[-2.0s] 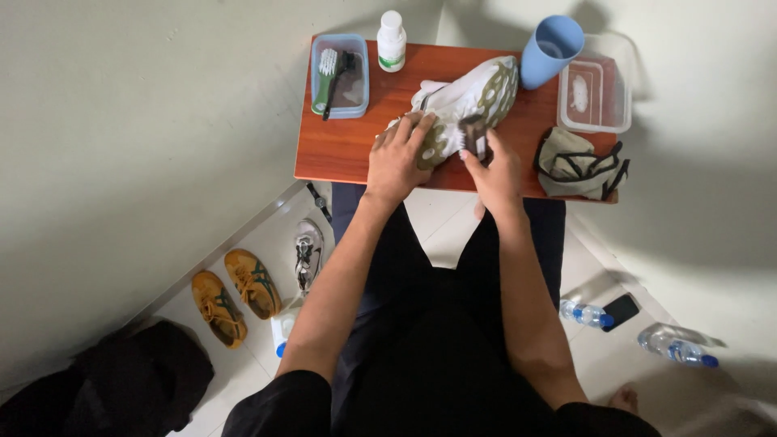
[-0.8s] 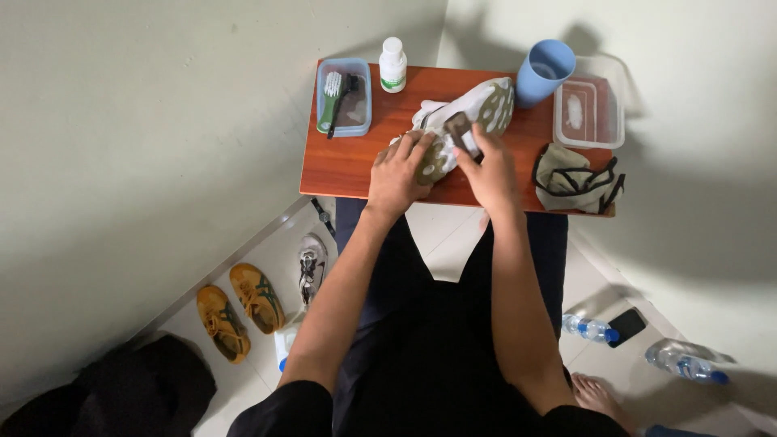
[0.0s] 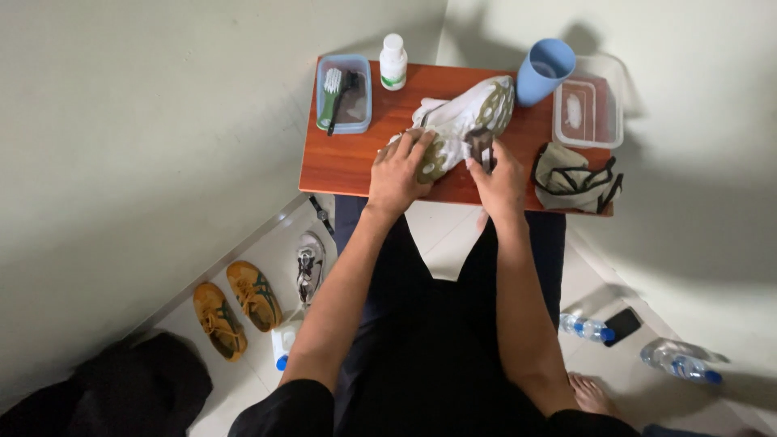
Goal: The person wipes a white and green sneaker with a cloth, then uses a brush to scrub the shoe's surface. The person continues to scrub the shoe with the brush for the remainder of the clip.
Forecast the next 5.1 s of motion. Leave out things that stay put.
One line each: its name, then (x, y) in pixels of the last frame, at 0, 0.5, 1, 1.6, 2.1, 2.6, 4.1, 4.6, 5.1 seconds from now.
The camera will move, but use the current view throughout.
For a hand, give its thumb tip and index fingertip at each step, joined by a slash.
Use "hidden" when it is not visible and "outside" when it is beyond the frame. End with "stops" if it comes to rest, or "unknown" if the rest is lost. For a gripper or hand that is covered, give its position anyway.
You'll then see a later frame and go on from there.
brown scrub brush with white bristles: (481, 148) (463, 158) (478, 147) (466, 151) (474, 139) (468, 135) (469, 154) (478, 150) (476, 135)
right hand: (470, 158)/(488, 138) (451, 173)/(473, 150) (465, 160)/(485, 140) (459, 164)/(479, 137) (464, 156)/(495, 120) (463, 153)/(483, 125) (460, 168)/(483, 144) (464, 163)/(487, 142) (466, 147)/(490, 126)

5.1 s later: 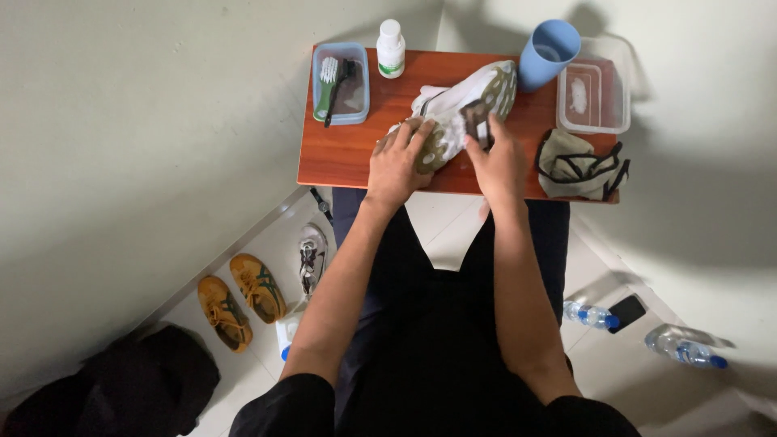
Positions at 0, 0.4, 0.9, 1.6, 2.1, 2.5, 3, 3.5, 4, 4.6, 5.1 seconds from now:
brown scrub brush with white bristles: (477, 123) (475, 127) (481, 138) (462, 140) (469, 115) (474, 132) (475, 119) (457, 131) (467, 132) (456, 137) (472, 132)
right hand: (467, 136)/(492, 114) (466, 141)/(491, 116) (469, 151)/(491, 127) (447, 154)/(471, 128) (460, 127)/(483, 102) (465, 138)/(491, 114) (470, 129)/(491, 105) (433, 141)/(459, 118) (450, 136)/(469, 117) (434, 140)/(455, 120) (459, 136)/(480, 118)

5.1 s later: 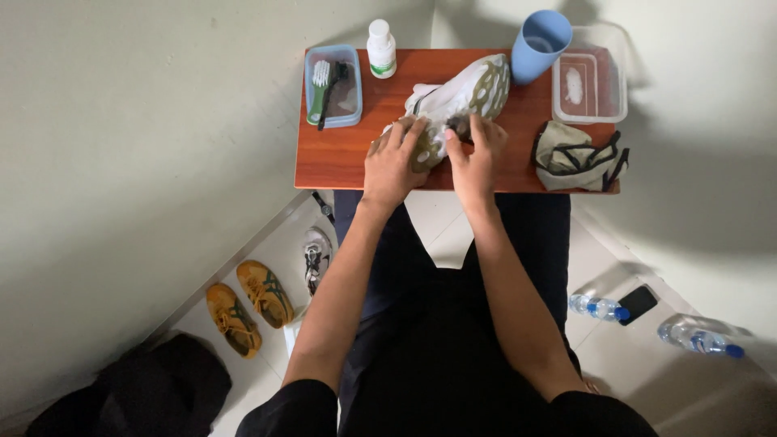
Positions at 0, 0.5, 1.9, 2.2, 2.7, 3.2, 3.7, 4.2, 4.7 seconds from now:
brown scrub brush with white bristles: (464, 126) (451, 132) (464, 133) (464, 134) (455, 136) (456, 138) (458, 142) (463, 144) (450, 136)
right hand: (450, 130)/(470, 111) (437, 139)/(456, 113) (448, 137)/(469, 122) (449, 139)/(471, 121) (441, 144)/(461, 123) (443, 145)/(462, 122) (444, 149)/(463, 127) (448, 150)/(466, 132) (438, 144)/(457, 125)

